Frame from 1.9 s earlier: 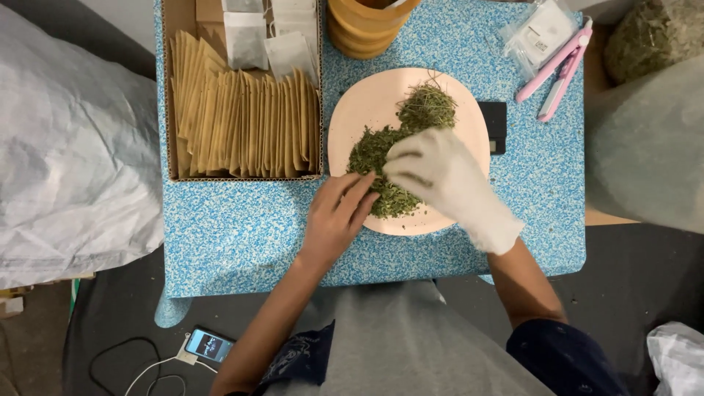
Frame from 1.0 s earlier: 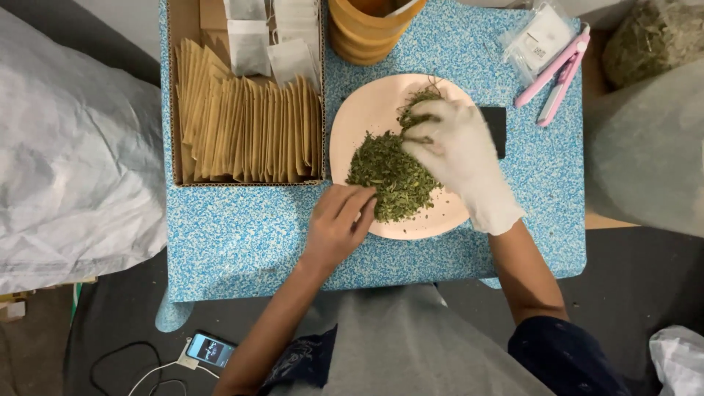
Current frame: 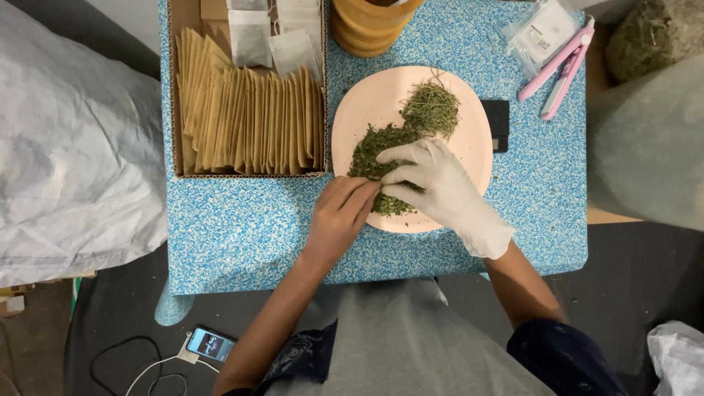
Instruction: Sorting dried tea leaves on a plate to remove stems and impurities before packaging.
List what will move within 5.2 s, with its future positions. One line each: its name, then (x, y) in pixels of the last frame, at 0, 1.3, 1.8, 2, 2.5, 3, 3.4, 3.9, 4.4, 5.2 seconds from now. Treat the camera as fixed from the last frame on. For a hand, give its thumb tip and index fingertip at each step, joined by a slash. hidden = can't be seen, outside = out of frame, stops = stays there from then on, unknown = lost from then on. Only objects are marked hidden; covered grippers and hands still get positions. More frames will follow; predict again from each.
right hand: (380, 186)/(386, 182) (409, 165)/(408, 168) (455, 89)/(458, 75) (476, 119)/(470, 116) (414, 112)/(426, 74) (449, 100)/(437, 65) (446, 68)/(415, 56) (435, 72)/(430, 70) (432, 82)/(427, 83) (434, 144)/(429, 142)

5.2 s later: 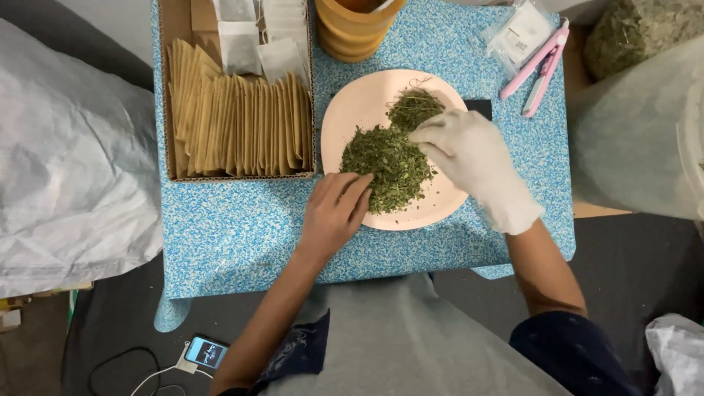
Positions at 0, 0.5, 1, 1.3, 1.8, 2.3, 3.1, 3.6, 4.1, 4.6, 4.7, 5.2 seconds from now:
left hand: (369, 188)/(372, 179) (366, 186)/(369, 177) (365, 188)/(368, 180) (364, 190)/(365, 177) (362, 186)/(366, 178) (365, 185)/(367, 183) (366, 187)/(367, 184) (370, 192)/(369, 183) (373, 190)/(378, 180) (377, 194)/(387, 188) (376, 195)/(388, 189) (368, 190)/(380, 190)
right hand: (419, 143)/(414, 142) (408, 150)/(412, 144) (411, 132)/(422, 132) (412, 107)/(401, 97) (384, 167)/(388, 157) (377, 187)/(384, 179) (406, 163)/(405, 162) (437, 108)/(441, 97) (392, 211)/(403, 184) (397, 198)/(398, 192) (400, 201)/(397, 197) (410, 200)/(411, 191)

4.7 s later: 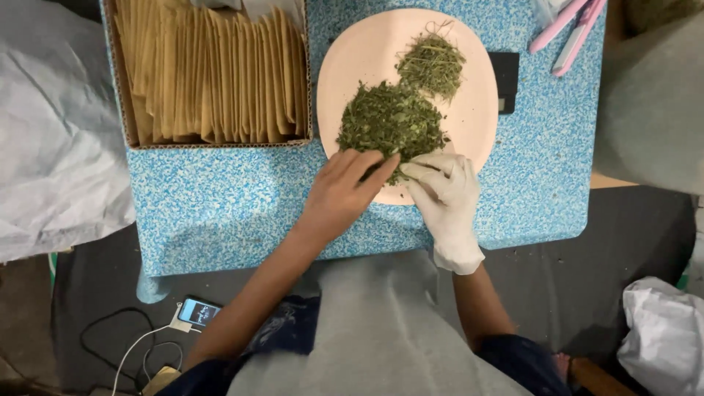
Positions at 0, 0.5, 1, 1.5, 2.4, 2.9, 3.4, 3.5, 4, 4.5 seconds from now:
left hand: (381, 166)/(396, 160) (372, 160)/(386, 161) (381, 166)/(379, 166) (381, 166)/(382, 166) (372, 162)/(379, 160) (374, 165)/(381, 168) (373, 161)/(375, 155) (373, 162)/(376, 155) (350, 154)/(367, 131) (360, 154)/(368, 135)
right hand: (406, 172)/(404, 168) (417, 171)/(420, 161) (373, 171)/(376, 155) (392, 165)/(389, 159) (367, 175)/(375, 162) (370, 166)/(380, 166) (428, 119)/(425, 118) (478, 63)/(469, 59) (379, 163)/(393, 139) (378, 144)/(390, 140)

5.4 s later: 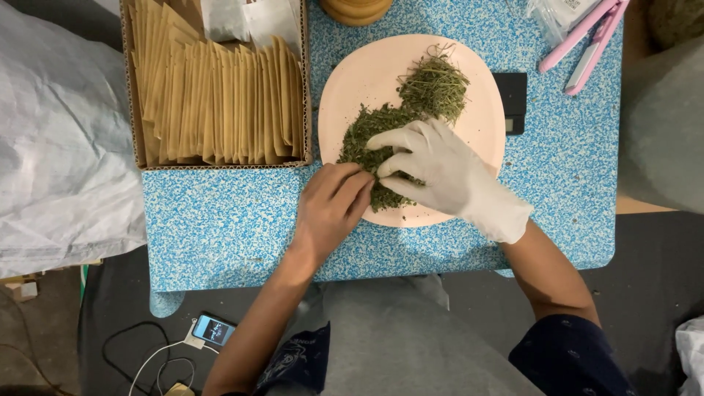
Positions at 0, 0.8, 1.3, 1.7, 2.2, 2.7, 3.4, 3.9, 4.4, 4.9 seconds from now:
dried green tea leaves: (384, 154) (396, 150) (388, 146) (389, 146) (390, 146) (391, 147) (400, 157) (400, 157) (378, 147) (379, 170)
left hand: (371, 180)/(371, 180) (398, 197)/(398, 182) (396, 192)/(397, 184) (391, 188)/(394, 186) (390, 186)/(390, 190) (391, 184)/(387, 187) (389, 195)/(389, 181) (383, 167)/(385, 165) (380, 173)/(389, 173) (366, 198)/(376, 192)
right hand: (381, 178)/(386, 174) (458, 44)/(491, 3) (399, 197)/(421, 174) (397, 193)/(419, 182) (401, 197)/(416, 182) (394, 193)/(401, 186) (458, 103)/(450, 112) (435, 155)/(444, 151) (406, 166)/(407, 162) (410, 165)/(413, 162)

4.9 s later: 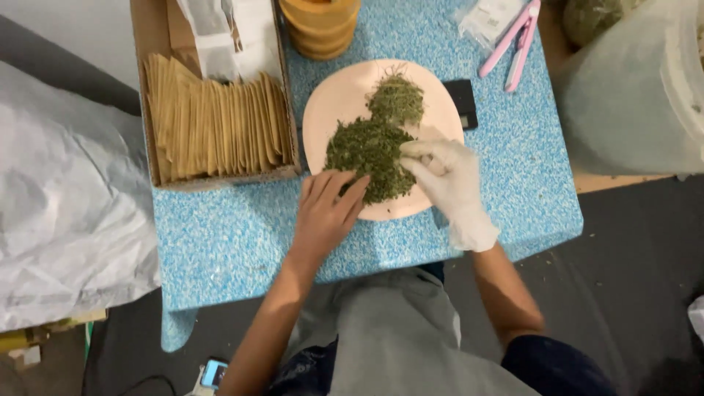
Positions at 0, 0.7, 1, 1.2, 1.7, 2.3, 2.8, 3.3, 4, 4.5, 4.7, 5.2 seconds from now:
left hand: (362, 189)/(369, 182) (365, 180)/(370, 172) (368, 182)/(371, 173) (373, 183)/(377, 172) (367, 177)/(364, 171) (361, 177)/(362, 171) (376, 183)/(378, 171) (374, 183)/(374, 171) (386, 162)/(390, 145) (366, 156)/(377, 146) (371, 163)/(385, 155) (373, 164)/(388, 158)
right hand: (397, 159)/(398, 156) (383, 187)/(399, 170) (383, 176)/(397, 169) (388, 181)/(399, 172) (399, 148)/(406, 148) (413, 142)/(411, 138) (401, 157)/(394, 156) (391, 170)/(393, 153) (395, 162)/(387, 156) (396, 163)/(393, 156) (389, 177)/(388, 151) (388, 165)/(392, 161)

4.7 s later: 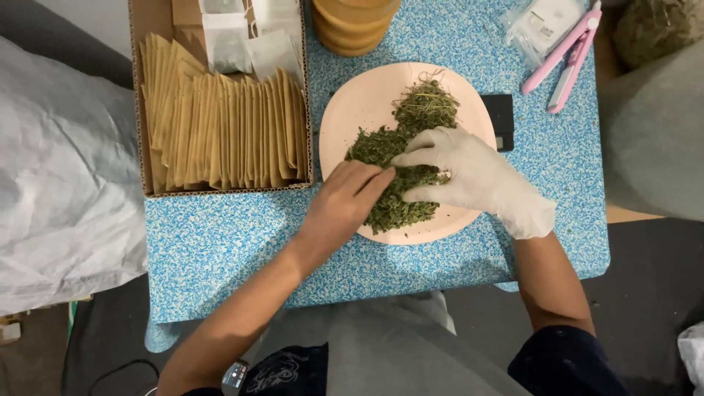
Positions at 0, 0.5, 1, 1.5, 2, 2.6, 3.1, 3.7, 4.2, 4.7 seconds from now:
left hand: (380, 181)/(397, 174) (383, 182)/(400, 177) (381, 184)/(395, 173) (383, 174)/(390, 166) (385, 177)/(396, 168) (387, 174)/(392, 171) (390, 178)/(395, 175) (380, 176)/(390, 167) (380, 188)/(386, 183) (389, 186)/(389, 185)
right hand: (399, 198)/(399, 166) (399, 182)/(403, 178) (427, 111)/(434, 74) (400, 171)/(407, 163) (425, 119)/(425, 86) (391, 179)/(390, 173) (421, 119)/(431, 86) (402, 184)/(408, 173) (393, 200)/(409, 182) (401, 189)/(408, 185)

